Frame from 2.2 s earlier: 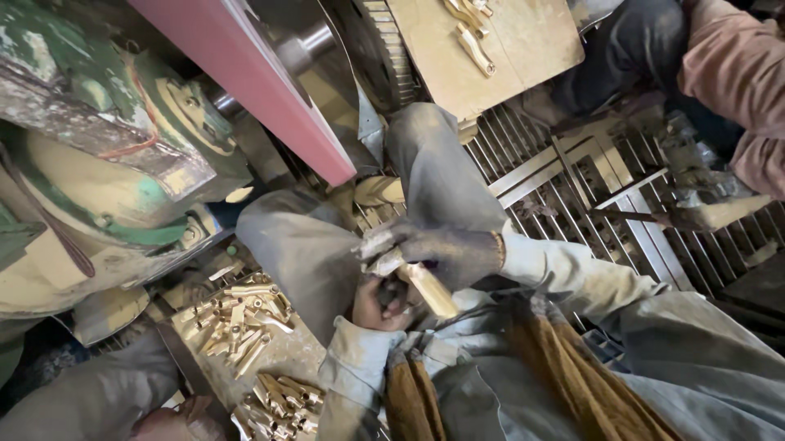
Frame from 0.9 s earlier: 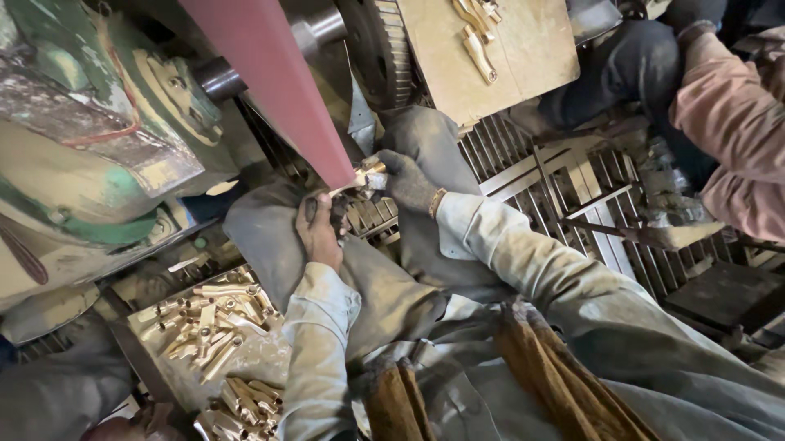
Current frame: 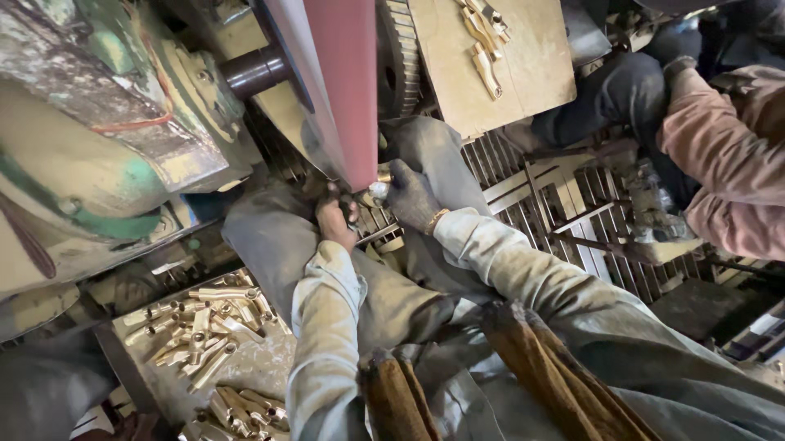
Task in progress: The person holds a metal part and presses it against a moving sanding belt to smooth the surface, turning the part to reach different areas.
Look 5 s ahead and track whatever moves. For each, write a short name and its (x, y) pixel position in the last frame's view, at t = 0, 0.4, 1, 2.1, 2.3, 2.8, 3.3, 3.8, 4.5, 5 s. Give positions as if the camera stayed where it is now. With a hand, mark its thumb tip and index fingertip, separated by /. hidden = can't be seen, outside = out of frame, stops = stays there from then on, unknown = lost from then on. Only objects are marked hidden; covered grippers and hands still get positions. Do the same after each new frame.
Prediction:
brass faucet handle part: (368, 191) (375, 239) (330, 212) (346, 198) (345, 196) (383, 247) (505, 58) hidden hidden hidden
small dark rag: (345, 208) (345, 271) (299, 248) (331, 221) (335, 217) (350, 291) (323, 293) (308, 297) (253, 361) (218, 364)
left hand: (331, 187)/(342, 188) (338, 248)/(344, 241) (306, 230)/(296, 221) (347, 200)/(331, 203) (353, 197)/(337, 201) (374, 268)/(353, 260) (333, 285)/(326, 271) (309, 285)/(292, 275) (246, 344)/(249, 347) (187, 356)/(196, 366)
right hand: (372, 185)/(376, 173) (401, 251)/(407, 220) (351, 211)/(340, 203) (349, 190)/(342, 189) (351, 194)/(340, 193) (413, 237)/(390, 233) (498, 89)/(498, 90) (490, 21)/(500, 12) (472, 158)/(472, 149) (423, 181)/(422, 175)

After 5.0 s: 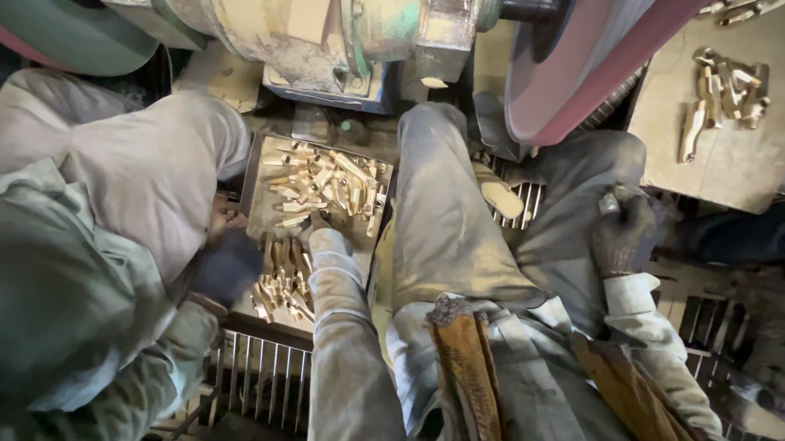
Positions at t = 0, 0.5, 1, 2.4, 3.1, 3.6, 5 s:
brass faucet handle part: hidden hidden (338, 240) (549, 223) (546, 168) (541, 171) (526, 175)
small dark rag: (321, 223) (335, 243) (349, 263) (492, 220) (501, 165) (502, 167) (496, 172)
left hand: (310, 200)/(308, 212) (340, 216)/(341, 223) (346, 242)/(354, 251) (510, 215)/(509, 207) (518, 170)/(516, 164) (521, 169)/(517, 160) (512, 168)/(509, 161)
right hand: (612, 200)/(615, 196) (616, 203)/(619, 204) (613, 211)/(616, 212) (571, 245)/(582, 215) (568, 184)/(573, 162) (566, 179)/(571, 164) (547, 183)/(543, 174)

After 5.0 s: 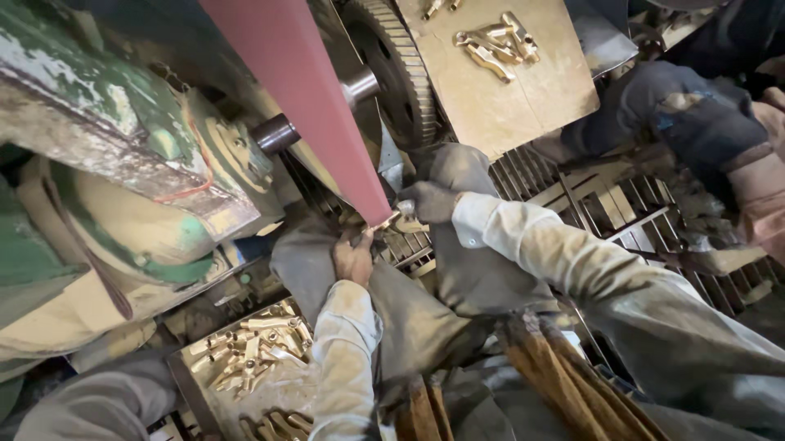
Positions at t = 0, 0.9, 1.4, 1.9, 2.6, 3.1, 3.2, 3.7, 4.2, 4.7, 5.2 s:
brass faucet handle part: (384, 222) (391, 243) (403, 244) (386, 212) (396, 234) (391, 222) (387, 213) (387, 215) (391, 225) (400, 277) (370, 221)
small dark rag: (361, 240) (355, 269) (367, 268) (363, 235) (364, 262) (367, 252) (365, 242) (377, 240) (383, 247) (362, 314) (345, 252)
left hand: (369, 227)/(364, 221) (372, 259)/(367, 253) (383, 260)/(378, 253) (374, 224)/(371, 219) (380, 251)/(368, 240) (375, 239)/(374, 232) (370, 229)/(373, 224) (368, 222)/(370, 219) (374, 226)/(388, 228) (370, 298)/(365, 276) (349, 236)/(347, 231)
right hand: (405, 214)/(397, 209) (433, 222)/(420, 220) (430, 236)/(415, 222) (411, 203)/(398, 197) (425, 231)/(412, 221) (419, 203)/(407, 197) (411, 195)/(401, 191) (412, 205)/(403, 196) (414, 234)/(415, 216) (426, 277)/(420, 251) (393, 205)/(389, 197)

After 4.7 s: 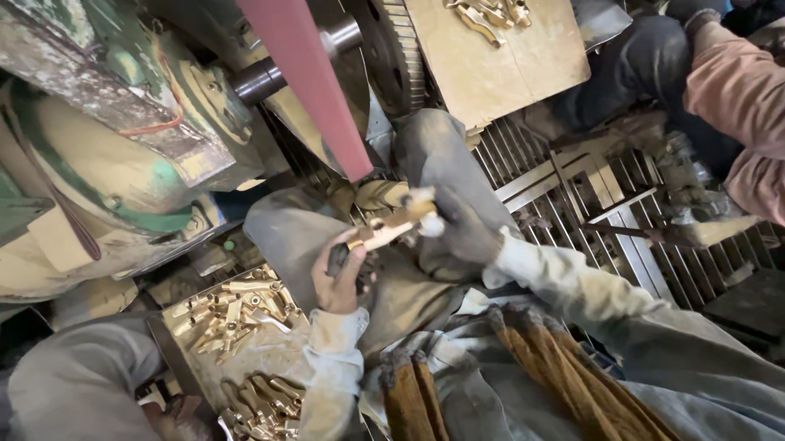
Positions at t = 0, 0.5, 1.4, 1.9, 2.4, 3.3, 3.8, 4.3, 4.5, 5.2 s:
brass faucet handle part: (390, 228) (364, 182) (365, 184) (385, 225) (408, 244) (386, 169) (387, 173) (420, 260) (429, 276) (398, 253)
small dark rag: (351, 263) (337, 210) (351, 204) (359, 273) (363, 286) (369, 203) (377, 199) (371, 308) (383, 329) (354, 268)
left hand: (360, 246)/(356, 228) (342, 194)/(340, 190) (363, 186)/(353, 188) (377, 248)/(361, 241) (365, 265)/(359, 241) (361, 185)/(367, 183) (373, 191)/(378, 188) (369, 284)/(371, 260) (383, 307)/(375, 278) (345, 240)/(358, 229)
right hand: (415, 228)/(410, 202) (387, 168)/(383, 161) (371, 155)/(361, 158) (410, 199)/(395, 198) (457, 244)/(446, 212) (407, 162)/(403, 143) (397, 163)/(398, 150) (473, 240)/(456, 225) (471, 258)/(457, 239) (442, 275)/(428, 243)

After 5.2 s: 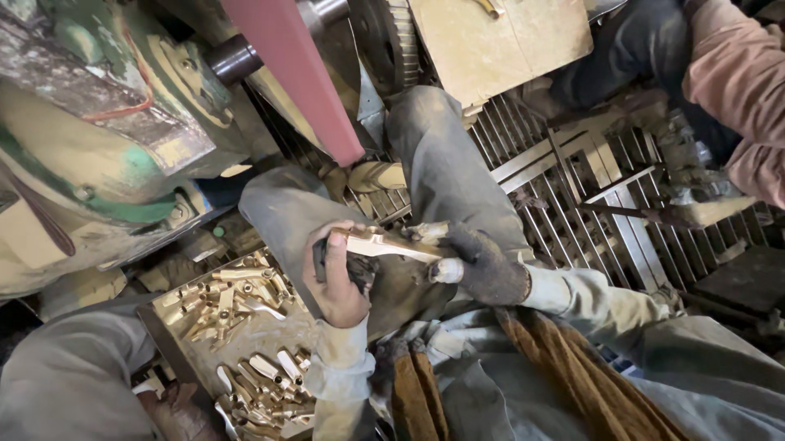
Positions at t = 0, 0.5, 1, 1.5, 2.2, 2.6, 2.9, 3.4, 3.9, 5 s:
brass faucet handle part: (390, 247) (361, 200) (359, 179) (370, 188) (360, 168) (364, 172) (362, 191) (413, 261) (422, 254) (381, 168)
small dark rag: (345, 266) (335, 209) (343, 184) (355, 201) (349, 177) (353, 185) (348, 214) (372, 311) (384, 321) (374, 194)
left hand: (334, 237)/(348, 225) (323, 178)/(333, 182) (329, 155)/(338, 165) (338, 173)/(341, 173) (335, 151)/(348, 152) (343, 159)/(351, 173) (328, 188)/(343, 191) (354, 301)/(348, 270) (376, 314)/(355, 288) (367, 169)/(384, 173)
right hand: (436, 268)/(421, 235) (382, 232)/(381, 206) (366, 192)/(377, 185) (381, 205)/(390, 191) (370, 177)/(375, 164) (371, 175)/(375, 171) (388, 203)/(383, 188) (469, 249)/(447, 227) (469, 249)/(455, 193) (374, 124)/(369, 122)

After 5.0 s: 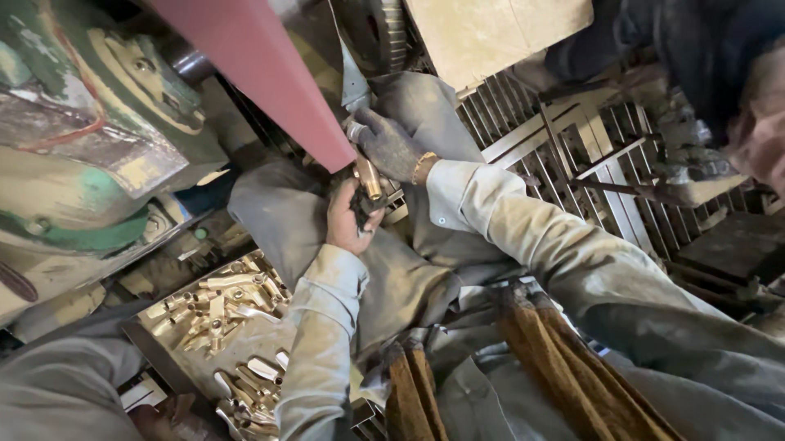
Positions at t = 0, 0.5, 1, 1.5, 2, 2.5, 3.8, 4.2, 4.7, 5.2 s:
brass faucet handle part: (367, 175) (364, 167) (409, 248) (431, 296) (393, 316) (394, 321) (355, 224) (340, 177) (353, 161) (362, 158)
small dark rag: (361, 205) (360, 198) (406, 325) (389, 376) (330, 359) (330, 351) (321, 271) (316, 217) (330, 196) (341, 189)
left hand: (351, 177)/(370, 181) (347, 172)/(374, 178) (378, 300)/(407, 270) (384, 385)/(392, 311) (344, 353)/(331, 312) (339, 338)/(337, 304) (335, 254)/(337, 240) (321, 200)/(320, 189) (315, 175)/(323, 175) (323, 166)/(334, 166)
right hand: (356, 128)/(350, 123) (354, 139)/(351, 133) (420, 204)/(397, 194) (479, 259)/(476, 212) (451, 313)/(446, 278) (442, 341)/(421, 290) (394, 205)/(372, 195) (368, 164)/(354, 150) (365, 158)/(358, 144) (366, 156)/(361, 143)

